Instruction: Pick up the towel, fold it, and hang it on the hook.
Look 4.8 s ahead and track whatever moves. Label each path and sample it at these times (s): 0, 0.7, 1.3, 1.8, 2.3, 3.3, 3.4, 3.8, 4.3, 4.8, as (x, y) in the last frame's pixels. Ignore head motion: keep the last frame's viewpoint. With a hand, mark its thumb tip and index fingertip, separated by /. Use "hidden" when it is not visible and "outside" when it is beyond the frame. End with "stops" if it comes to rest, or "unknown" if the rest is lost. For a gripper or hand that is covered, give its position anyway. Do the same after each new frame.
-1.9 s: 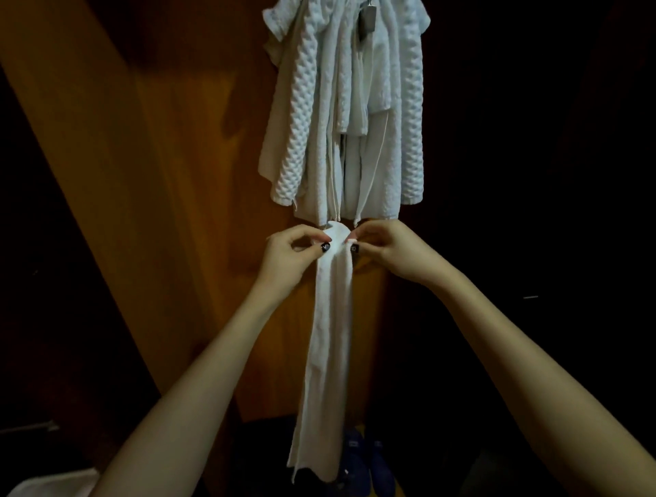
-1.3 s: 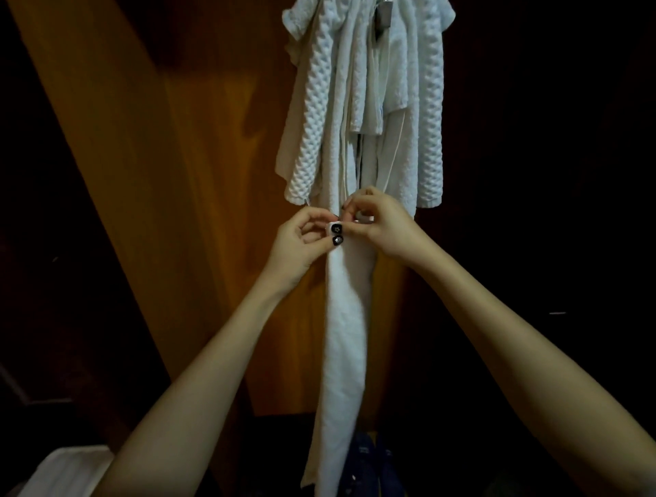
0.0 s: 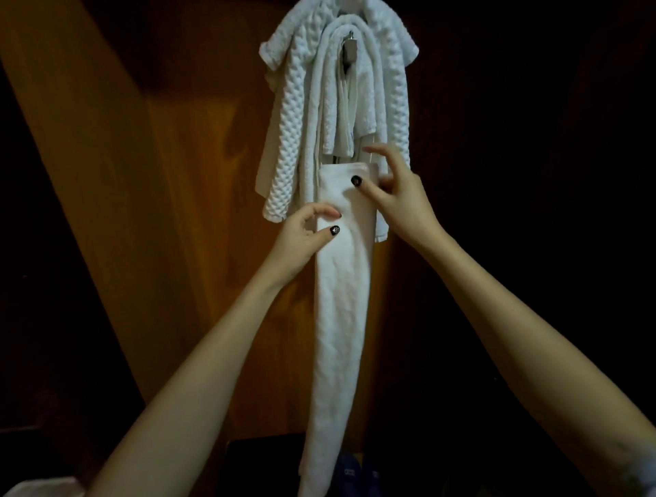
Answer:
smooth white towel: (339, 318) (331, 328) (327, 325) (317, 344) (265, 239) outside outside outside outside outside
left hand: (335, 229)/(338, 216) (306, 269)/(313, 246) (338, 362)/(330, 341) (308, 351)/(296, 342) (240, 240)/(221, 216) outside outside (241, 3)/(249, 23) (258, 89)/(244, 47) (271, 11)/outside
right hand: (356, 177)/(361, 156) (343, 242)/(335, 221) (371, 256)/(368, 217) (423, 297)/(427, 263) (424, 236)/(436, 207) outside outside outside/(431, 12) (427, 71)/(425, 60) (394, 4)/outside

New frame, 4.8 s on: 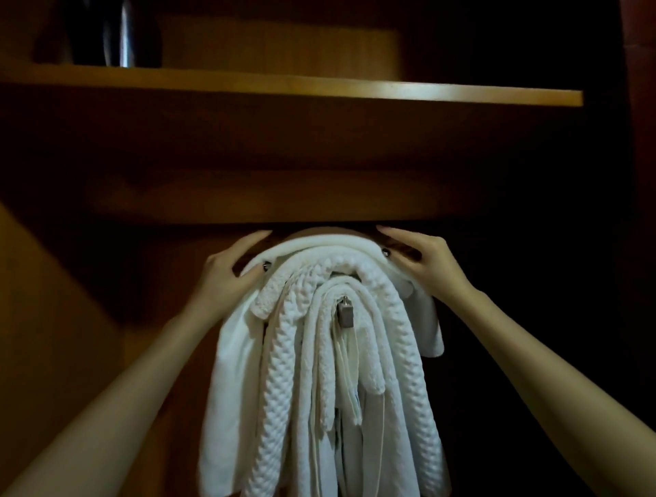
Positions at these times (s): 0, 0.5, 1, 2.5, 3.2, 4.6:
smooth white towel: (308, 241) (316, 226) (324, 242) (310, 275) stops
left hand: (263, 265)/(269, 231) (282, 235)/(297, 217) (255, 299)/(264, 270) outside unknown
right hand: (386, 252)/(381, 225) (409, 243)/(394, 227) (400, 266)/(392, 236) outside/(335, 486) unknown

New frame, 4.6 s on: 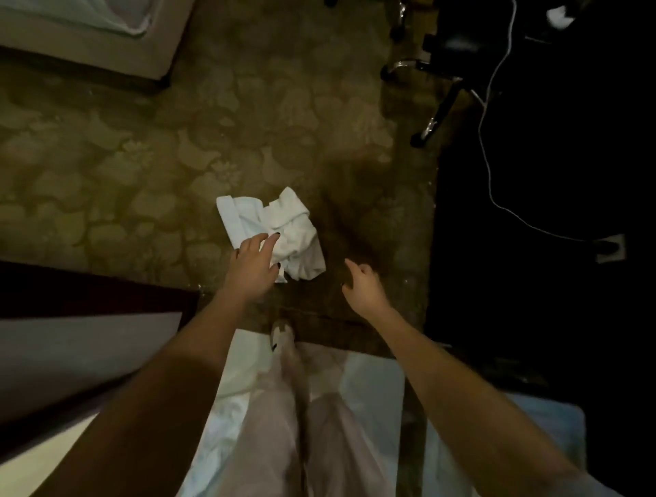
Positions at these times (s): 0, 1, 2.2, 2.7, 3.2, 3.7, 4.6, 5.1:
white waffle-textured towel: (285, 232) (278, 240) (631, 17) outside hidden hidden hidden hidden
left hand: (277, 262)/(275, 234) (257, 199)/(255, 199) outside unknown
right hand: (344, 283)/(349, 258) (294, 191)/(291, 191) outside outside unknown

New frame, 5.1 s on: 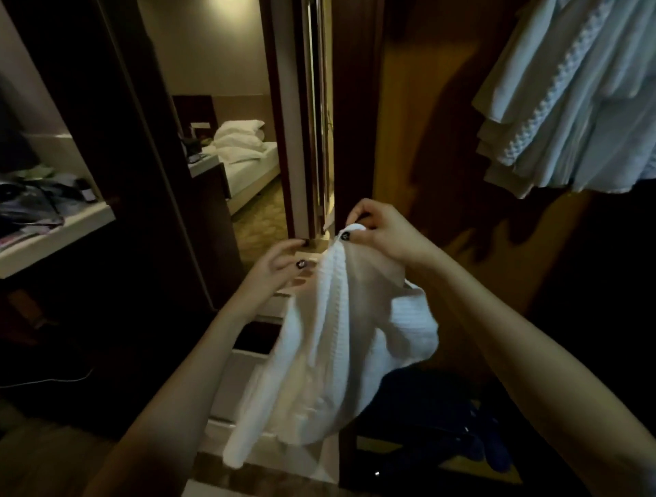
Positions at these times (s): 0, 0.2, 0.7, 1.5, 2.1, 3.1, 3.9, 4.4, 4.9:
white waffle-textured towel: (338, 343) (361, 357) (422, 352) (446, 346) (559, 315) (590, 360) (608, 354) (598, 348) (609, 340)
left hand: (306, 265)/(304, 241) (361, 279)/(351, 237) (424, 275)/(421, 256) (468, 255)/(475, 238) (589, 175)/(598, 175) (564, 214)/(575, 211) (636, 291)/(639, 259) (634, 249)/(637, 241) (634, 235)/(643, 237)
right hand: (345, 230)/(347, 226) (358, 258)/(357, 256) (429, 257)/(432, 256) (494, 252)/(494, 245) (581, 297)/(591, 269) outside outside (645, 274)/(642, 253) outside/(650, 256)

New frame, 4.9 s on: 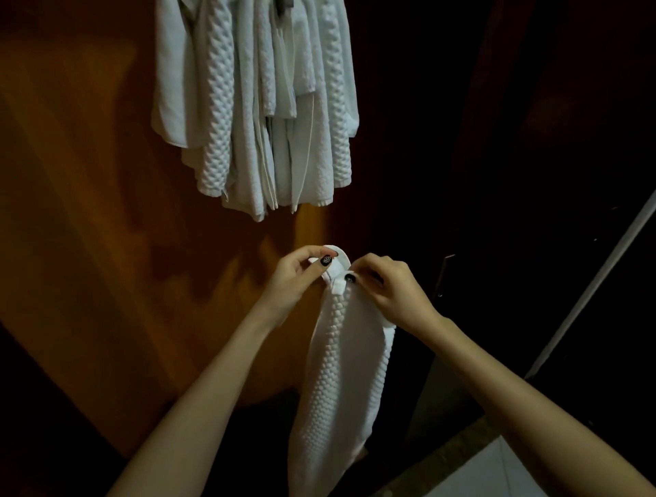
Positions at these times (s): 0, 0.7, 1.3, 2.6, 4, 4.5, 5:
white waffle-textured towel: (341, 374) (350, 372) (331, 362) (315, 361) (369, 375) (352, 364) (355, 353)
left hand: (330, 257)/(338, 255) (340, 263)/(336, 268) (323, 234)/(321, 233) (278, 242)/(278, 242) (361, 260)/(354, 254) (352, 246)/(348, 234) (345, 234)/(337, 227)
right hand: (353, 274)/(349, 271) (350, 255)/(354, 265) (378, 285)/(386, 281) (387, 301)/(390, 295) (397, 257)/(397, 251) (380, 257)/(377, 251) (358, 239)/(361, 236)

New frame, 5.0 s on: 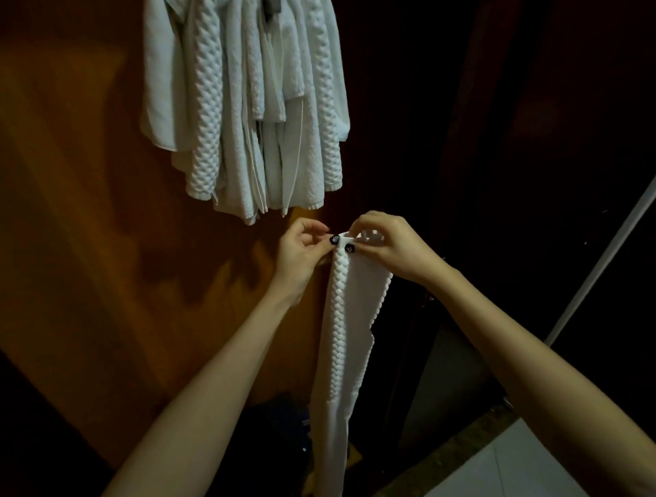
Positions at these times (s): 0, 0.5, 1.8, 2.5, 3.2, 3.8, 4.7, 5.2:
white waffle-textured towel: (343, 359) (343, 359) (329, 362) (360, 348) (410, 335) (358, 340) (395, 336) (382, 342)
left hand: (334, 238)/(326, 232) (346, 261)/(341, 218) (298, 255)/(267, 205) (352, 270)/(337, 248) (402, 257)/(389, 242) (397, 214)/(396, 205) (383, 295)/(365, 266) (390, 278)/(388, 242)
right hand: (346, 244)/(349, 240) (347, 220)/(352, 218) (357, 228)/(342, 182) (418, 227)/(423, 179) (460, 209)/(454, 186) (425, 245)/(427, 215) (457, 206)/(452, 184) (427, 217)/(436, 190)

